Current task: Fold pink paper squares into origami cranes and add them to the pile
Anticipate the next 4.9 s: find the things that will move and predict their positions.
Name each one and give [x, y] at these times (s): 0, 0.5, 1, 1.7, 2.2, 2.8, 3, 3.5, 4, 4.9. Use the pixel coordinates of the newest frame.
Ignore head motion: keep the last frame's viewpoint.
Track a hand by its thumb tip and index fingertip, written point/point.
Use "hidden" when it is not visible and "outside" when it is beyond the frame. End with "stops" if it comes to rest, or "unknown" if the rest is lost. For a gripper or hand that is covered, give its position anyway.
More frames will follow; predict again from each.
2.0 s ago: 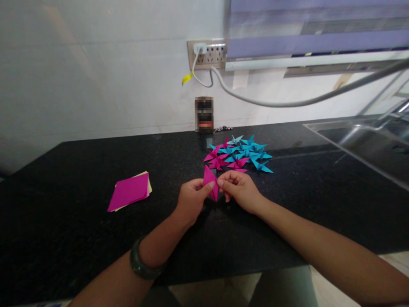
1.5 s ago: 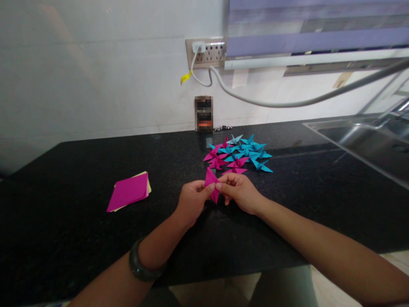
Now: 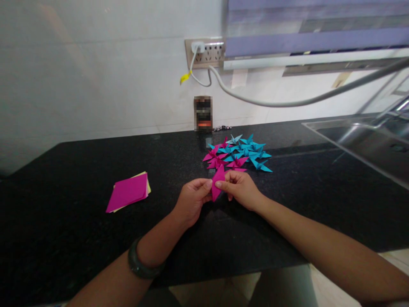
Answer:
partly folded pink paper crane: [218, 182] [219, 183] [219, 183] [218, 183] [218, 183] [218, 183] [218, 183] [217, 183] [214, 174] [213, 176]
left hand: [215, 182]/[214, 185] [215, 183]/[216, 187] [214, 181]/[215, 187] [215, 182]/[216, 186] [214, 182]/[216, 186] [214, 180]/[215, 187] [213, 180]/[213, 188] [214, 180]/[215, 185] [212, 169]/[212, 175] [208, 175]/[209, 179]
right hand: [215, 183]/[227, 188] [215, 184]/[226, 188] [215, 184]/[226, 188] [215, 183]/[226, 188] [214, 183]/[226, 189] [214, 183]/[227, 189] [215, 183]/[227, 188] [214, 184]/[226, 188] [208, 174]/[223, 178] [208, 177]/[221, 180]

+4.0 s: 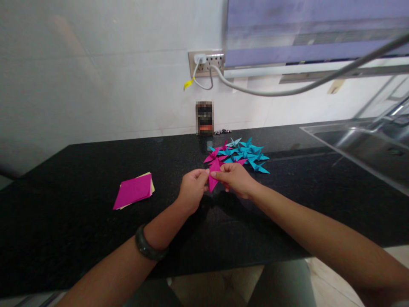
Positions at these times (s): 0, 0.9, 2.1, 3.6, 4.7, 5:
left hand: [212, 170]/[212, 175] [208, 175]/[209, 179] [211, 175]/[208, 176] [210, 173]/[209, 177] [217, 177]/[221, 176] [206, 171]/[213, 174]
right hand: [208, 174]/[222, 178] [208, 176]/[221, 180] [209, 178]/[220, 181] [212, 175]/[221, 181] [213, 180]/[217, 181] [215, 176]/[214, 173]

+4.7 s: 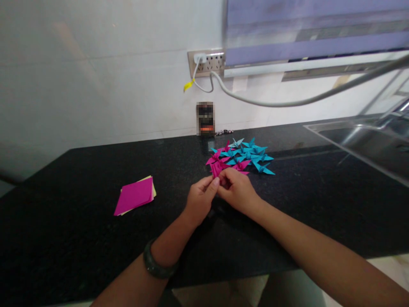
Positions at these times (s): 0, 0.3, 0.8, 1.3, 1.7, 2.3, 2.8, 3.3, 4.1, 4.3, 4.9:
partly folded pink paper crane: [216, 173] [210, 176] [211, 179] [208, 177] [207, 179] [207, 179] [206, 182] [209, 186] [208, 183] stops
left hand: [222, 181]/[225, 179] [210, 174]/[217, 178] [215, 180]/[216, 179] [215, 180]/[215, 180] [213, 178]/[213, 181] [213, 176]/[213, 180] [214, 179]/[210, 181] [214, 180]/[210, 181] [216, 179]/[211, 180] [216, 179]/[211, 180] [212, 183]/[203, 169]
right hand: [217, 184]/[220, 185] [219, 180]/[218, 177] [218, 180]/[217, 184] [217, 182]/[214, 183] [214, 186]/[212, 185] [214, 181]/[217, 188] [214, 185]/[216, 190] [218, 183]/[215, 182] [216, 186]/[216, 192] stops

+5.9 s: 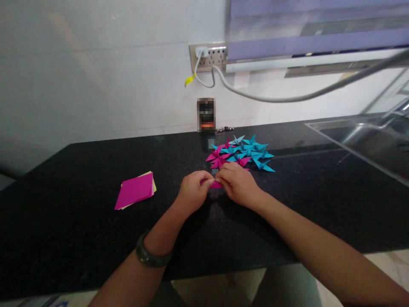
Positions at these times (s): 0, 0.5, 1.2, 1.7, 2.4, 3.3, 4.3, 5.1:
partly folded pink paper crane: [214, 182] [212, 176] [214, 175] [213, 175] [214, 171] [213, 171] [214, 170] [218, 169]
right hand: [218, 178]/[217, 182] [215, 176]/[219, 179] [217, 175]/[219, 175] [218, 176]/[218, 177] [221, 173]/[220, 176] [217, 177]/[214, 180] [220, 175]/[219, 178] [220, 175]/[220, 174]

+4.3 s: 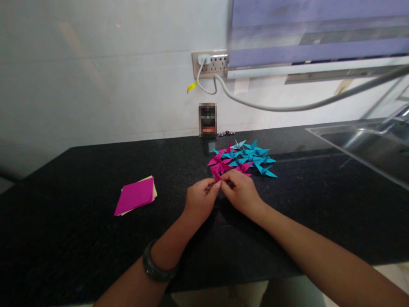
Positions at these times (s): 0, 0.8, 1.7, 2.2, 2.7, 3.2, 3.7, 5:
partly folded pink paper crane: [217, 177] [220, 175] [220, 178] [218, 180] [217, 177] [217, 178] [217, 180] [210, 181]
left hand: [217, 184]/[219, 183] [215, 184]/[220, 185] [217, 182]/[215, 177] [214, 184]/[215, 187] [217, 186]/[219, 187] [219, 182]/[219, 178] [215, 180]/[213, 182] [214, 179]/[212, 189]
right hand: [223, 181]/[221, 184] [222, 182]/[222, 180] [222, 180]/[223, 178] [222, 181]/[218, 180] [221, 183]/[218, 181] [220, 183]/[220, 178] [217, 180]/[220, 184] [216, 184]/[221, 194]

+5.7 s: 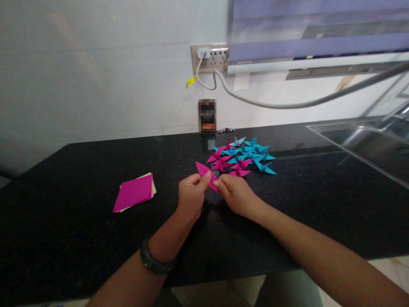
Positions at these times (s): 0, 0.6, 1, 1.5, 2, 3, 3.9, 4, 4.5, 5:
partly folded pink paper crane: [208, 177] [210, 172] [219, 182] [219, 179] [215, 176] [217, 178] [217, 176] [219, 175] [212, 172] [218, 182]
left hand: [210, 173]/[209, 185] [216, 176]/[217, 181] [221, 187]/[219, 193] [221, 183]/[219, 189] [218, 182]/[216, 187] [220, 182]/[221, 184] [218, 177]/[215, 181] [217, 177]/[214, 180] [216, 176]/[215, 177] [218, 179]/[213, 175]
right hand: [214, 182]/[224, 193] [211, 185]/[218, 195] [213, 185]/[221, 184] [228, 163]/[223, 175] [219, 175]/[220, 173] [219, 181]/[215, 182] [218, 178]/[223, 183] [221, 176]/[226, 182] [219, 177]/[217, 173] [219, 179]/[217, 176]

